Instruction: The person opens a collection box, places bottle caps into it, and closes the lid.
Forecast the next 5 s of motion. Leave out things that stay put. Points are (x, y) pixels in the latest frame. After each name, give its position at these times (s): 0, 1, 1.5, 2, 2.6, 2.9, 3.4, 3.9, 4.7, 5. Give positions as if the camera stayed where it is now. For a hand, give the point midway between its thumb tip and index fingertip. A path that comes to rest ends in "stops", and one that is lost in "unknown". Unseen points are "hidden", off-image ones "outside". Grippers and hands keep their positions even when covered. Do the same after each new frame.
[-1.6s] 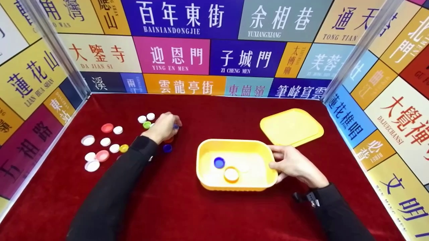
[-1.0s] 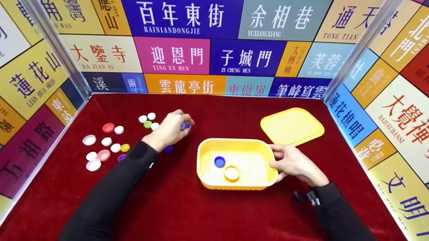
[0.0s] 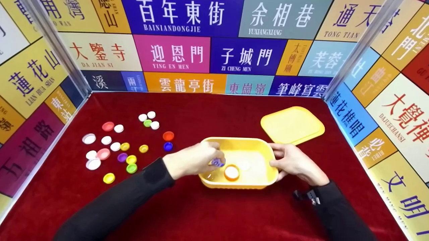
light blue bottle cap with logo: (216, 163) (216, 172) stops
red bottle cap: (168, 136) (168, 136) (168, 136) (169, 135) (170, 135) (170, 134) (173, 132) (181, 131) (212, 135) (223, 141)
left hand: (225, 163) (226, 163) (224, 150) (203, 124) (177, 131) (177, 132) (181, 131) (190, 127) (222, 133) (233, 140)

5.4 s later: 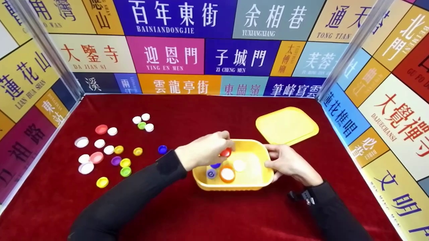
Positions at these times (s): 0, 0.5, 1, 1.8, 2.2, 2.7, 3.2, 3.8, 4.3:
left hand: (234, 152) (235, 156) (234, 155) (233, 147) (212, 130) (183, 129) (172, 143) (171, 147) (177, 142)

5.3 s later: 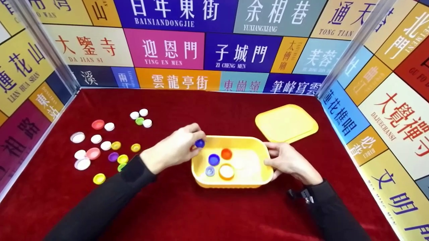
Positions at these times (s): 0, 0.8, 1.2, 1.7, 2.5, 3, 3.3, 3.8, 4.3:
dark blue bottle cap: (200, 143) (205, 161) (200, 167) stops
left hand: (208, 143) (213, 156) (215, 155) (214, 151) (200, 128) (181, 119) (172, 117) (160, 119) (156, 120)

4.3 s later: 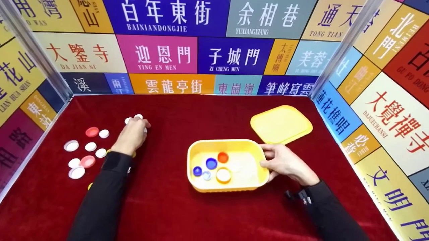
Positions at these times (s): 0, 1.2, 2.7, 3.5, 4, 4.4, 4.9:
white bottle cap: (145, 130) (181, 134) (197, 160) stops
left hand: (151, 126) (192, 132) (209, 154) (192, 141) (154, 133) (142, 147) (139, 149)

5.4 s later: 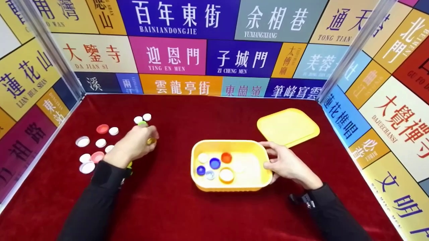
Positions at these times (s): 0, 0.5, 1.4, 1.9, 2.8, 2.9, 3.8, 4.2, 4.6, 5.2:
yellow bottle cap: (151, 141) (180, 142) (211, 175) (214, 177) stops
left hand: (159, 138) (189, 141) (220, 172) (219, 168) (199, 141) (190, 134) (123, 123) (120, 129) (117, 129) (114, 128)

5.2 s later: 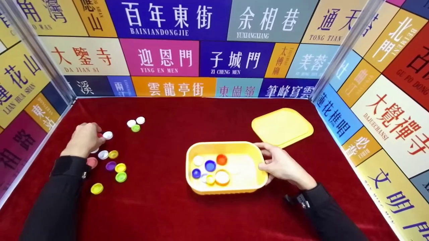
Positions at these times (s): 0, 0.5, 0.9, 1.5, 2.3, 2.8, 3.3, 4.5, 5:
pinkish-red bottle cap: (99, 135) (116, 128) (144, 132) (196, 143) (233, 155) (243, 162) stops
left hand: (106, 133) (126, 128) (156, 129) (206, 141) (241, 154) (240, 152) (233, 144) (153, 116) (139, 122)

